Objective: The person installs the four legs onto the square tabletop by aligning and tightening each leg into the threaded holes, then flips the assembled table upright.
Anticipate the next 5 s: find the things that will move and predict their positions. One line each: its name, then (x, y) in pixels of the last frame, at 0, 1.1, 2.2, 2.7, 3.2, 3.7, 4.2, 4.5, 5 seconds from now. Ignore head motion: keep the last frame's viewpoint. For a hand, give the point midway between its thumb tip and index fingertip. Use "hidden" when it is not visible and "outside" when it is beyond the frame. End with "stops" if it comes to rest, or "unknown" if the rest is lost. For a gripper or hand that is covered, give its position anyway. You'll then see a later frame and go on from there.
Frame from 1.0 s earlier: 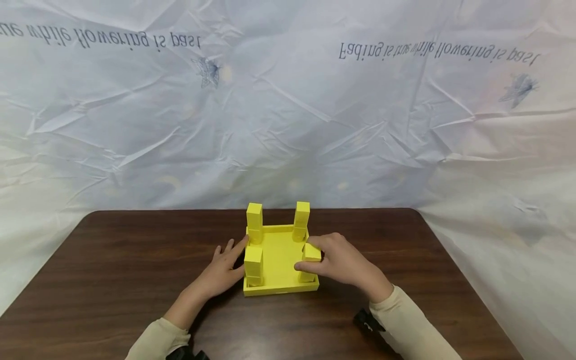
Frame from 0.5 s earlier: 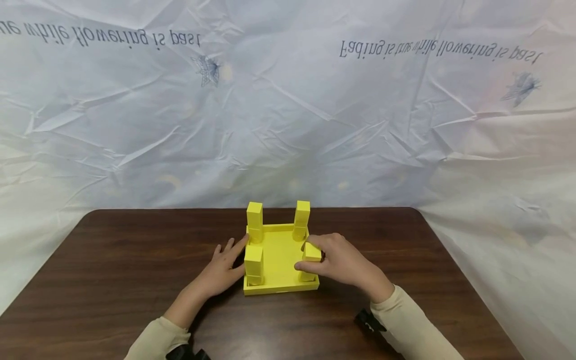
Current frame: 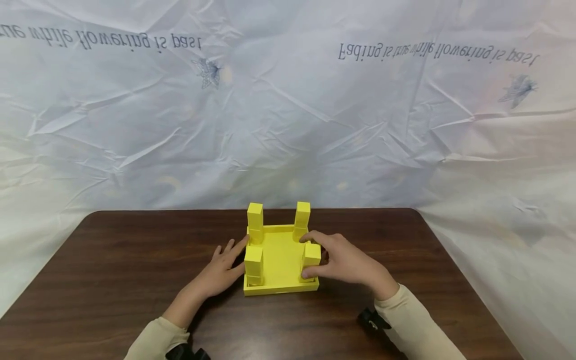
left hand: (251, 250) (256, 279) (254, 269) (258, 254) (253, 242) (250, 239) (256, 260) (255, 267) (258, 278)
right hand: (301, 262) (305, 280) (305, 269) (316, 261) (320, 255) (320, 235) (325, 259) (322, 273) (315, 279)

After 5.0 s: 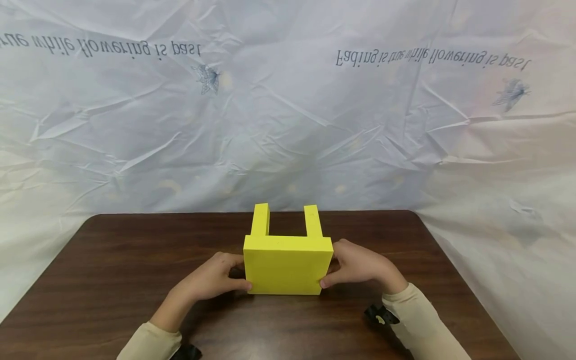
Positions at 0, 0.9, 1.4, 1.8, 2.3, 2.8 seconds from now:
small yellow four-legged table: (287, 261) (287, 257) (286, 250) (284, 240) stops
left hand: (258, 282) (255, 277) (251, 260) (250, 251) (250, 245) (253, 245)
right hand: (315, 282) (319, 270) (321, 243) (321, 233) (317, 230) (314, 232)

